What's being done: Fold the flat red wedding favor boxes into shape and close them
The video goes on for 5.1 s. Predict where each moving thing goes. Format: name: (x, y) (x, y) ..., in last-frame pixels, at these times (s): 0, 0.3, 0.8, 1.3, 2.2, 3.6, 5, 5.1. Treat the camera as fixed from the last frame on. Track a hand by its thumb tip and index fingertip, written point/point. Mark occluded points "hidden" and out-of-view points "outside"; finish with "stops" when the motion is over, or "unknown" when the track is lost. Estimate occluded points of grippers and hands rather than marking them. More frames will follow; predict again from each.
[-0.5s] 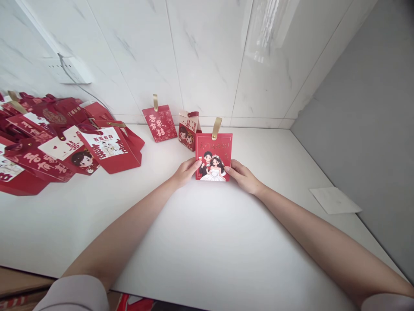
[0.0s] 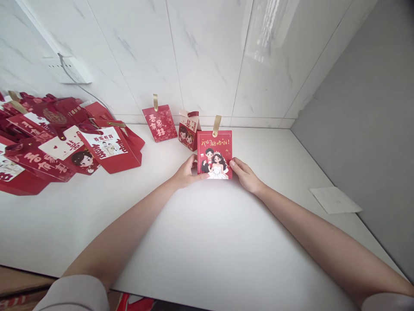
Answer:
left hand: (208, 177)/(205, 155) (201, 161)/(194, 143) (205, 167)/(199, 147) (202, 170)/(209, 151) (212, 167)/(205, 148) (209, 172)/(213, 150) (212, 175)/(216, 149) (213, 175)/(214, 148)
right hand: (231, 161)/(228, 168) (220, 182)/(223, 153) (221, 180)/(230, 148) (221, 180)/(216, 159) (222, 179)/(223, 163) (226, 170)/(227, 150) (220, 182)/(219, 155) (219, 182)/(219, 155)

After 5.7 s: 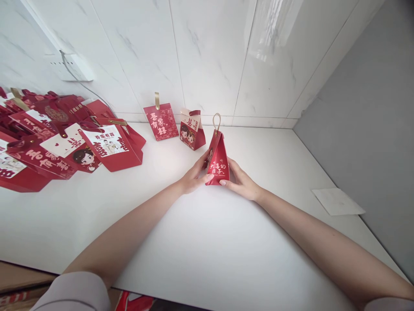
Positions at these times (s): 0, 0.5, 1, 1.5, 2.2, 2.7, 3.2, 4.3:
red bride-and-groom favor box with gold ribbon: (218, 162) (218, 162) (216, 160) (211, 154) (216, 157) stops
left hand: (214, 176)/(215, 150) (214, 176)/(213, 148) (210, 169)/(215, 152) (196, 157)/(196, 155) (203, 159)/(211, 159) stops

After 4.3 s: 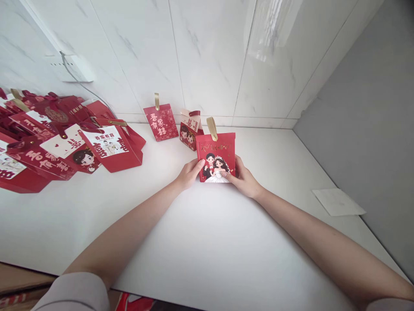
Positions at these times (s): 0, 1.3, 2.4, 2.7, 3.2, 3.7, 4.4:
left hand: (204, 160)/(211, 160) (197, 153)/(203, 166) (211, 176)/(211, 159) stops
right hand: (223, 173)/(226, 153) (219, 183)/(229, 148) (224, 174)/(225, 155) stops

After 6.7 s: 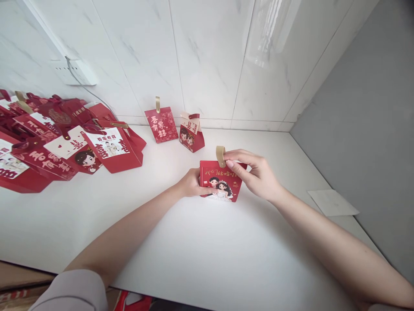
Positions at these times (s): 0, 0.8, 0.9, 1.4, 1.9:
right hand: (230, 162)/(222, 162) (228, 164)/(228, 158) (227, 171)/(230, 142) (251, 174)/(246, 169) (248, 178)/(256, 177)

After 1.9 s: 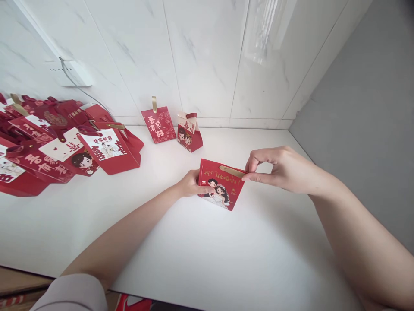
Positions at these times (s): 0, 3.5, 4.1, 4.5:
red favor box with white label and red ribbon: (110, 151) (110, 151) (153, 163) (193, 174)
right hand: (246, 178)/(253, 177) (237, 178)/(236, 178) (169, 165)/(173, 152) (208, 174)/(205, 164)

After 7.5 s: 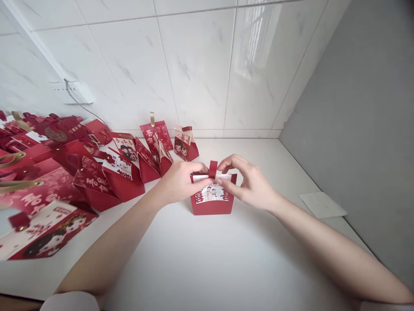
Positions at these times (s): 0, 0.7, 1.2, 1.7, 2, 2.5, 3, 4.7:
red favor box with white label and red ribbon: (213, 194) (214, 198) (213, 177) (209, 191) (209, 192) (210, 191) (211, 191) (210, 179)
left hand: (212, 181)/(211, 182) (213, 183)/(204, 189) (205, 165)/(206, 158) (210, 167)/(211, 170) (208, 164)/(205, 169) (209, 163)/(203, 170) (210, 165)/(204, 171) (203, 173)/(200, 160)
right hand: (219, 179)/(221, 174) (221, 178)/(221, 183) (224, 168)/(226, 157) (221, 179)/(213, 175) (221, 180)/(209, 173) (219, 181)/(212, 176) (220, 181)/(212, 178) (213, 250)/(200, 258)

